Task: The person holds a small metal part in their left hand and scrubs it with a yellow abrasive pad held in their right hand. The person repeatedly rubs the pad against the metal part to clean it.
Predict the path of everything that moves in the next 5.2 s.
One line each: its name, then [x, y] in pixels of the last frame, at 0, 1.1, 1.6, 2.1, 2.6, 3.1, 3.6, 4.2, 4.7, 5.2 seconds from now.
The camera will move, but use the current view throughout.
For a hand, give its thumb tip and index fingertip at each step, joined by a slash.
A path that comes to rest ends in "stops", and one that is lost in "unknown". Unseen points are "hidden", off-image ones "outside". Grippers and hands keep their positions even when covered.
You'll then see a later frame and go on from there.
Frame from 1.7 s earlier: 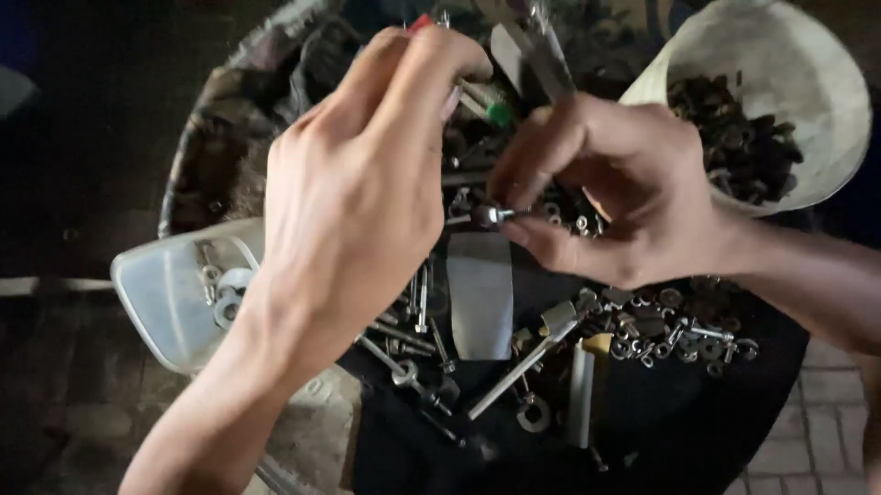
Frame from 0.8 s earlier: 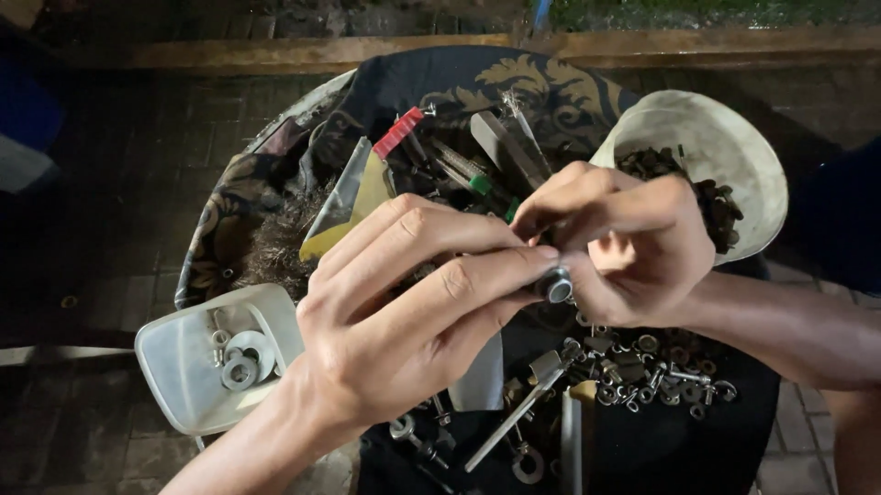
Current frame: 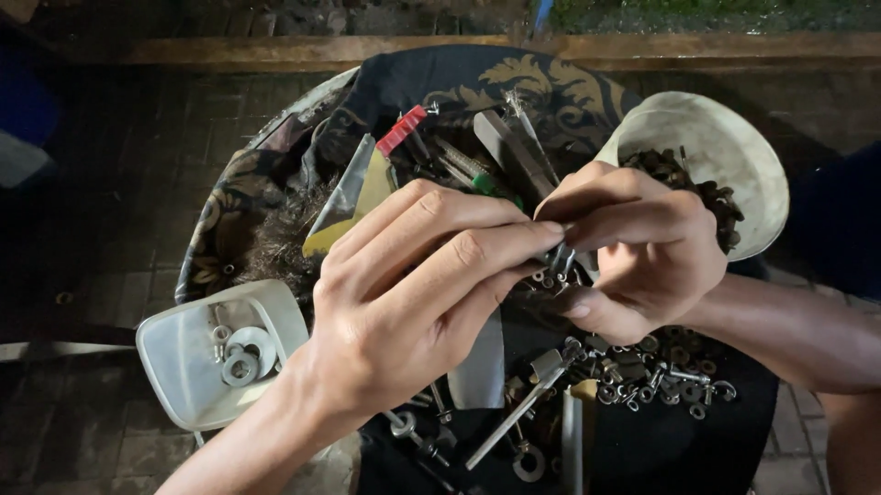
left hand: [520, 245]/[549, 229] [525, 236]/[549, 247] [531, 233]/[539, 245] [529, 233]/[536, 250] [536, 246]/[536, 268] stops
right hand: [573, 299]/[581, 233] [572, 270]/[571, 251] [582, 239]/[568, 247] [576, 263]/[577, 257] [582, 278]/[579, 263] [575, 275]/[569, 253] [575, 277]/[576, 257] [573, 275]/[562, 254] [573, 275]/[565, 256] [578, 264]/[572, 259]

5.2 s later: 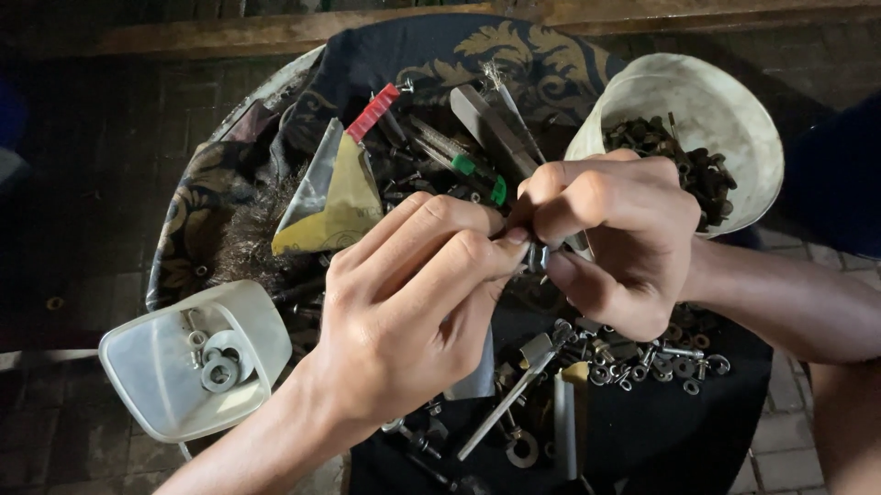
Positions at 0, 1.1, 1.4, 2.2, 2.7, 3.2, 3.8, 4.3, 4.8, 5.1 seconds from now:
small metal bolt: [538, 257] [534, 253] [534, 253] [466, 191] [465, 193] [493, 220] [501, 232] stops
yellow and gray abrasive pad: [475, 374] [475, 374] [475, 374] [475, 374] [475, 374] [574, 198] [565, 202] [563, 212] [563, 228] [559, 247]
left hand: [501, 233]/[503, 267] [492, 228]/[511, 254] [489, 229]/[511, 251] [437, 191]/[449, 171] [437, 191]/[452, 175] [464, 213]/[477, 188] [453, 215]/[486, 213] [460, 222]/[487, 213] [453, 223]/[493, 225] [437, 224]/[492, 223]
right hand: [555, 252]/[550, 245] [550, 256]/[556, 240] [547, 258]/[547, 238] [460, 359]/[476, 282] [452, 356]/[469, 273] [582, 177]/[599, 160] [546, 297]/[545, 253] [530, 264]/[541, 245] [542, 269]/[544, 247] [527, 293]/[542, 287]

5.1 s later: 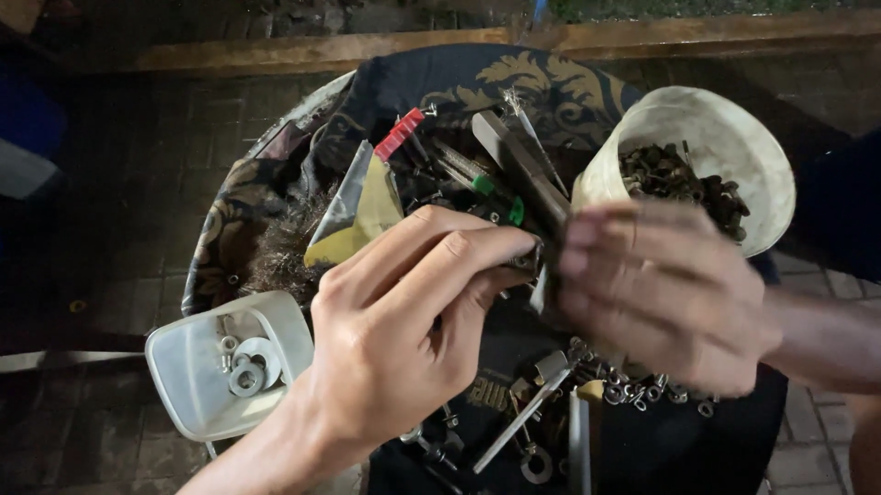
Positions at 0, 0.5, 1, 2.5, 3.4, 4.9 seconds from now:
small metal bolt: [531, 258] [533, 261] [537, 267] [547, 276] [541, 258] [530, 276]
yellow and gray abrasive pad: [581, 268] [581, 265] [578, 288] [625, 223] [594, 252] [591, 239]
left hand: [471, 244]/[522, 246] [492, 244]/[523, 254] [481, 245]/[528, 256] [489, 257]/[529, 265] [498, 257]/[528, 252] [462, 251]/[509, 247]
right hand: [549, 310]/[564, 305] [560, 299]/[580, 291] [552, 318]/[573, 320] [590, 286]/[609, 292] [557, 281]/[568, 289] [537, 288]/[560, 304]

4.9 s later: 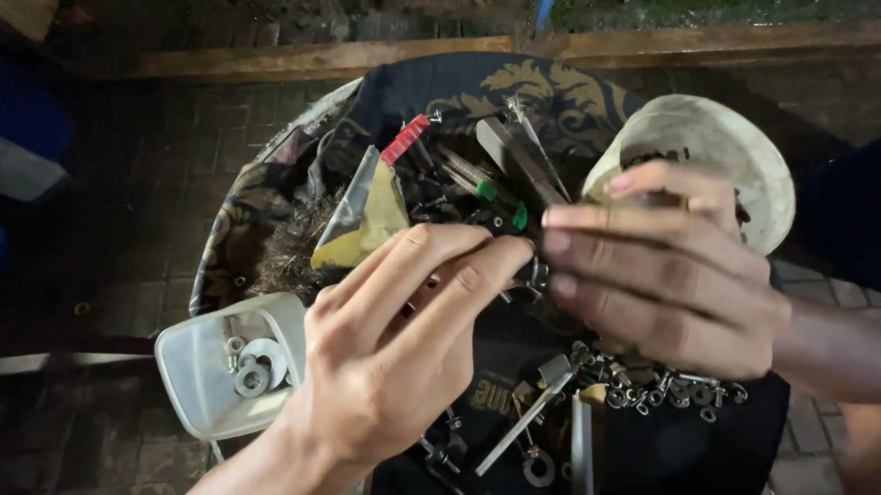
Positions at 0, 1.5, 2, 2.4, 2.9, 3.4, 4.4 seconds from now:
yellow and gray abrasive pad: [595, 241] [611, 241] [607, 237] [607, 238] [611, 250] [611, 217] [602, 254]
left hand: [469, 250]/[515, 247] [483, 253]/[527, 256] [481, 254]/[523, 253] [462, 262]/[528, 259] [465, 269]/[530, 255] [479, 259]/[528, 252] [477, 265]/[524, 257]
right hand: [540, 289]/[563, 304] [559, 336]/[562, 327] [548, 326]/[560, 329] [557, 318]/[569, 316] [545, 330]/[562, 329] [572, 305]/[570, 300] [557, 305]/[569, 315]

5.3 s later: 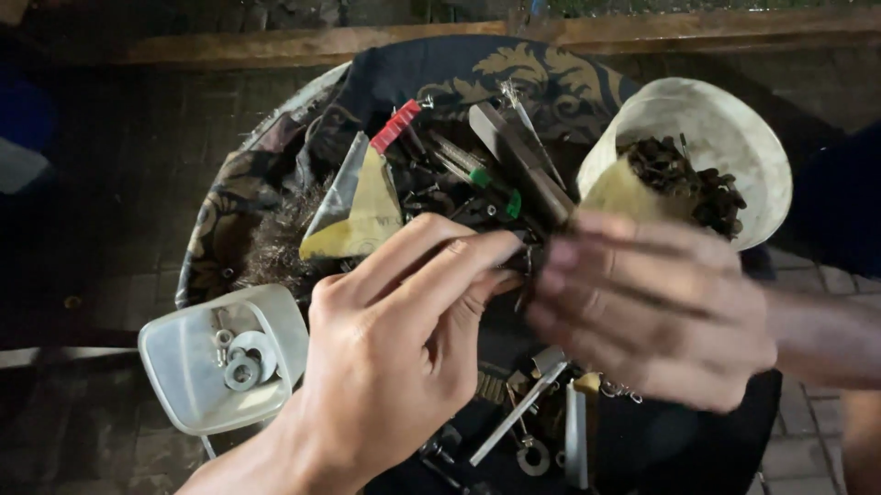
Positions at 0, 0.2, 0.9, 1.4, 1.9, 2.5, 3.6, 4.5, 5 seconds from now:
small metal bolt: [527, 257] [525, 257] [541, 266] [553, 272] [551, 269] [553, 275] [552, 283] [543, 279] [543, 279]
yellow and gray abrasive pad: [606, 223] [605, 224] [623, 226] [638, 223] [645, 189] [622, 236] [604, 246] [591, 249] [597, 249]
left hand: [484, 260]/[511, 242] [492, 266]/[513, 250] [512, 273]/[525, 267] [529, 289]/[547, 289] [532, 284]/[556, 296] [536, 287]/[556, 288] [484, 280]/[542, 266] [483, 257]/[534, 256] [457, 267]/[533, 259]
right hand: [536, 291]/[547, 315] [530, 293]/[545, 300] [540, 297]/[559, 310] [552, 294]/[564, 310] [556, 283]/[573, 299] [550, 306]/[567, 329] [549, 306]/[568, 334] [561, 310]/[561, 295] [543, 313]/[548, 324]

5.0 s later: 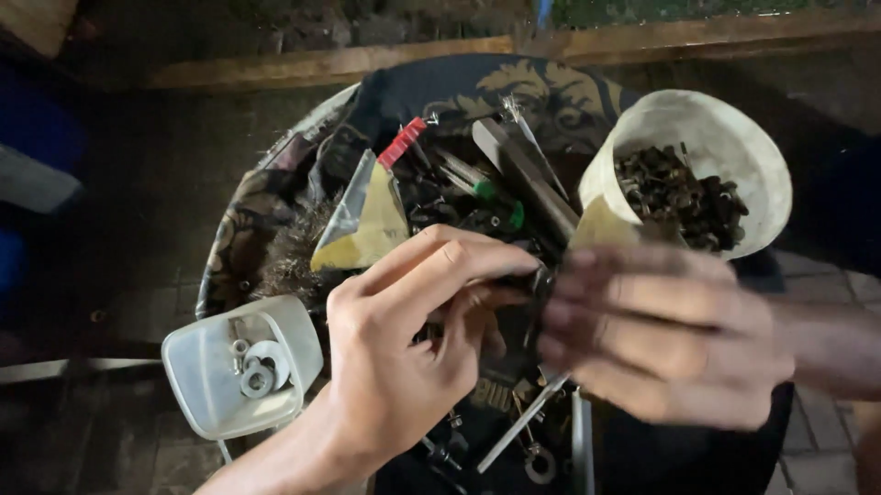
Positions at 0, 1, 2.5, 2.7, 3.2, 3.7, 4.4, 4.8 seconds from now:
small metal bolt: [538, 283] [530, 263] [542, 276] [532, 265] stops
yellow and gray abrasive pad: [592, 254] [590, 228] [588, 234] [584, 236] [582, 213] [591, 240] [590, 248] [586, 215]
left hand: [458, 272]/[528, 264] [464, 270]/[526, 257] [487, 258]/[521, 257] [467, 245]/[510, 250] [458, 242]/[510, 246] [438, 251]/[510, 247] [454, 269]/[520, 257] [488, 257]/[514, 253]
right hand: [541, 316]/[546, 327] [548, 281]/[555, 299] [593, 237]/[566, 209] [584, 227]/[568, 212] [555, 276]/[553, 274] [542, 321]/[541, 317] [539, 301]/[550, 315] [546, 284]/[558, 292]

